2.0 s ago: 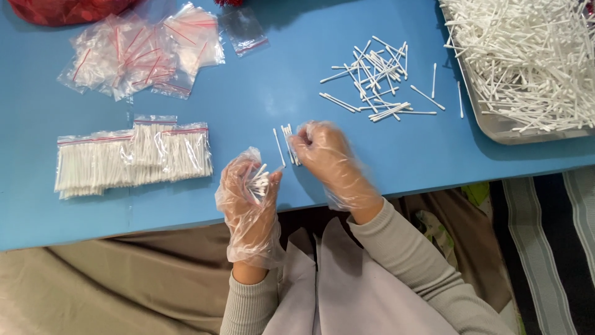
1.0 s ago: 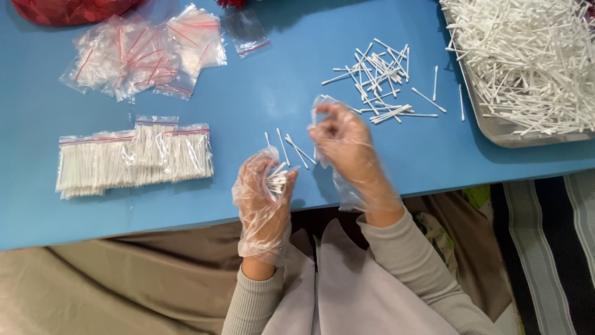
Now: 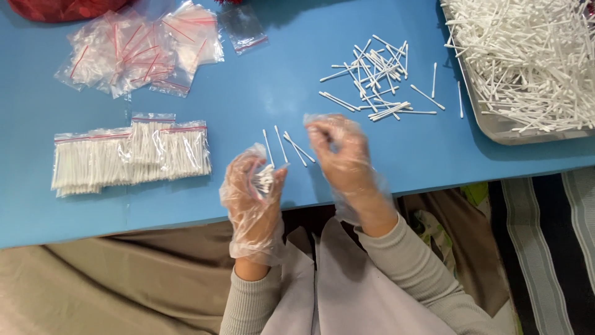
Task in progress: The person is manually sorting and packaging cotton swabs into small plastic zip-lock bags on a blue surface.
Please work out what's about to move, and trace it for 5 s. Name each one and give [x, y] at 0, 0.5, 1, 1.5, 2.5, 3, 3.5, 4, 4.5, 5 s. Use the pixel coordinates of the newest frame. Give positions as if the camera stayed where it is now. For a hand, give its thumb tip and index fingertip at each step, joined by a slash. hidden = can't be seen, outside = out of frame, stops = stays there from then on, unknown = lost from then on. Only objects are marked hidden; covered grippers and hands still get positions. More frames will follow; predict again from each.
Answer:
zip-lock bag of cotton swabs: [263, 180] [257, 178] [271, 178] [276, 177] [290, 184] [260, 185] [281, 184] [285, 186] [247, 189] [252, 191]
white cotton swab: [281, 144] [281, 144] [281, 144] [281, 144] [281, 144] [281, 144] [281, 144] [281, 144] [280, 135] [294, 140]
white cotton swab: [299, 149] [293, 134] [302, 132] [305, 128] [306, 144] [300, 138] [322, 156] hidden hidden hidden
white cotton swab: [296, 149] [291, 133] [300, 130] [306, 126] hidden hidden hidden hidden hidden hidden
left hand: [293, 166]/[266, 160] [284, 167]/[257, 163] [296, 165]/[271, 161] [301, 165]/[276, 161] [314, 170]/[289, 160] [298, 180]/[259, 169] [326, 183]/[278, 162] [322, 182]/[283, 166] [286, 181]/[247, 172] [289, 182]/[252, 176]
right hand: [310, 132]/[306, 131] [295, 138]/[302, 150] [303, 134]/[302, 136] [308, 127]/[306, 127] [326, 162]/[317, 163] [308, 139]/[309, 146] [321, 144]/[327, 125] [290, 190]/[288, 181] [278, 137]/[286, 137] [300, 146]/[300, 145]

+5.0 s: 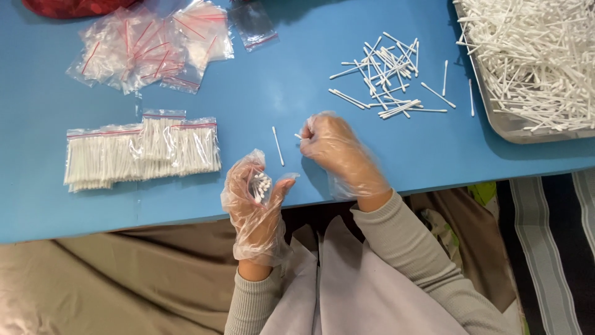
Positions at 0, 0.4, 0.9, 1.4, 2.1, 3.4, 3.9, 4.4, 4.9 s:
zip-lock bag of cotton swabs: [260, 187] [297, 182] [287, 185] [260, 189] [280, 188] [323, 163] [328, 174] [330, 180] [340, 191]
white cotton swab: [278, 146] [278, 146] [278, 146] [274, 136] [317, 153] hidden hidden hidden hidden
white cotton swab: [300, 138] [327, 172] hidden hidden hidden hidden hidden hidden hidden
left hand: [297, 179]/[260, 173] [337, 177]/[295, 161] [324, 169]/[289, 161] [297, 179]/[260, 170] [318, 181]/[281, 168] [344, 188]/[316, 165] [332, 173]/[329, 181] [348, 181]/[337, 186] [336, 181]/[335, 174]
right hand: [306, 143]/[306, 143] [335, 159]/[340, 149] [318, 172]/[307, 156] [271, 140]/[286, 142] [309, 150]/[321, 120] [339, 157]/[340, 144] [341, 170]/[343, 145] [344, 168]/[339, 165] [339, 174]/[335, 173]

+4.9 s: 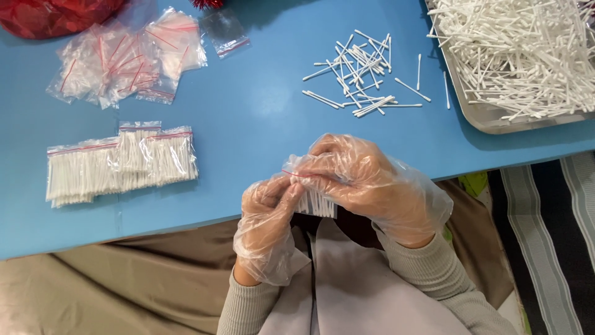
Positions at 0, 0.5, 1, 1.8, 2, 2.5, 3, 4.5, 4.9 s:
zip-lock bag of cotton swabs: [311, 194] [311, 198] [304, 191] [298, 182] [299, 181] [302, 173] [297, 173] hidden hidden
zip-lock bag of cotton swabs: [139, 146] [139, 146] [139, 146] [139, 146] [139, 146] [139, 146] [139, 146] [139, 148] [171, 161]
left hand: [312, 184]/[311, 176] [306, 178]/[308, 177] [308, 173]/[307, 175] [289, 167]/[287, 174] [294, 172]/[290, 177] [300, 179]/[294, 177] [293, 177]/[288, 178] [192, 192]/[106, 180] [200, 178]/[121, 183]
right hand: [302, 178]/[299, 177] [298, 179]/[296, 174] [304, 173]/[301, 171] [310, 166]/[314, 169] [310, 164]/[315, 168] [308, 167]/[308, 170] [298, 174]/[297, 173] [139, 117]/[137, 102] [166, 142]/[174, 146]

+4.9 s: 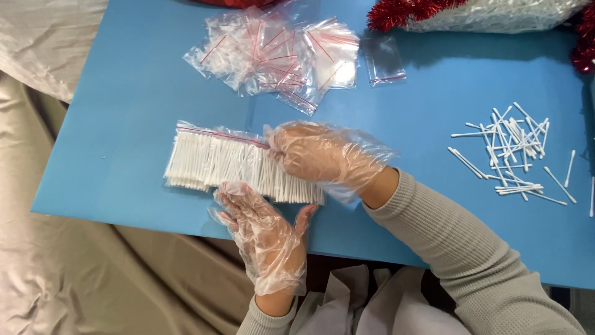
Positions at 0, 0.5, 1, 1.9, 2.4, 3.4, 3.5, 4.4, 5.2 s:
zip-lock bag of cotton swabs: [277, 169] [285, 172] [289, 176] stops
white cotton swab: hidden hidden hidden hidden [528, 200] [553, 229] [536, 225] [500, 228] [500, 228]
white cotton swab: hidden hidden hidden hidden hidden [559, 215] [559, 215] [521, 204] [544, 262]
left hand: [315, 204]/[239, 184] [316, 208]/[236, 186] [315, 271]/[311, 254] [514, 218]/[510, 199] [498, 206]/[488, 203] [534, 229]/[524, 227] [522, 230]/[510, 230] [465, 219]/[452, 228] [527, 247]/[542, 260]
right hand: [277, 148]/[283, 154] [281, 154]/[272, 123] [464, 178]/[449, 161] [563, 214]/[565, 211] [531, 203]/[530, 191] [539, 235]/[538, 250] [516, 238]/[517, 254] [529, 220]/[524, 214] [535, 257]/[520, 256]

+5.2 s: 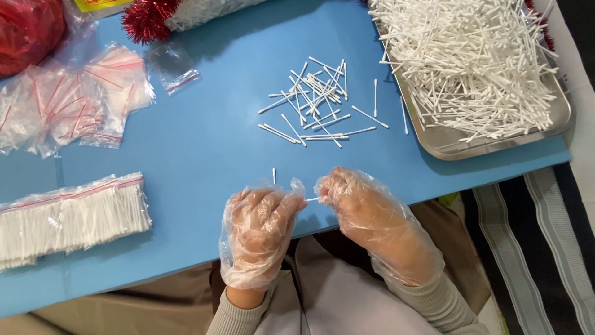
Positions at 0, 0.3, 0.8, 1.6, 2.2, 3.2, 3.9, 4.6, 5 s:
white cotton swab: [312, 199] [301, 199] [296, 201] [281, 175] [275, 189] stops
white cotton swab: hidden hidden hidden hidden hidden hidden [281, 134] [282, 165] [282, 173]
left hand: [294, 193]/[299, 200] [288, 195]/[290, 204] [285, 203]/[288, 223] [275, 204]/[258, 196] [275, 204]/[267, 198] [268, 126]/[262, 115] [284, 130]/[280, 131] [280, 181]/[289, 187] [261, 199]/[255, 200]
right hand: [333, 193]/[324, 197] [320, 195]/[313, 200] [292, 200]/[294, 202] [279, 179]/[278, 172] [296, 185]/[287, 185] [268, 109]/[273, 115] [286, 138]/[296, 148] [269, 177]/[276, 173] [287, 175]/[288, 188]

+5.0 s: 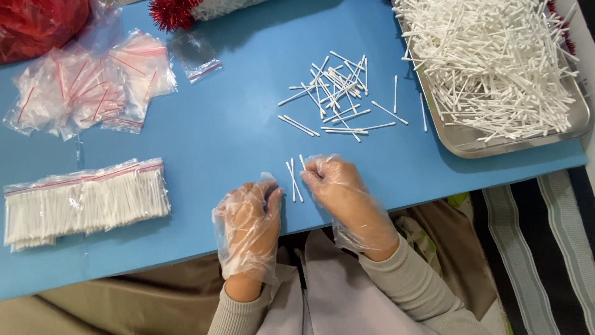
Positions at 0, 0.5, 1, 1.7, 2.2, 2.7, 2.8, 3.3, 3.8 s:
white cotton swab: [303, 165] [301, 178] [301, 178] [301, 178] [301, 178] [301, 178] [301, 178] [301, 178] [291, 179]
white cotton swab: [297, 126] [297, 126] [297, 126] [297, 126] [297, 126] [297, 126] [297, 126] [296, 163] [298, 158]
white cotton swab: [301, 126] [301, 126] [299, 126] [302, 126] [318, 163] [310, 161] stops
left hand: [280, 190]/[273, 190] [283, 177]/[277, 178] [294, 124]/[288, 120] [287, 125]/[290, 116] [277, 174]/[270, 166] [319, 208]/[289, 176] [317, 205]/[293, 174] [304, 200]/[289, 183] [305, 196]/[287, 181]
right hand: [305, 168]/[306, 180] [312, 160]/[312, 171] [310, 128]/[313, 132] [311, 139]/[311, 144] [317, 184]/[314, 178] [318, 170]/[322, 170] [313, 170]/[318, 174] [303, 173]/[313, 180] [304, 177]/[312, 185]

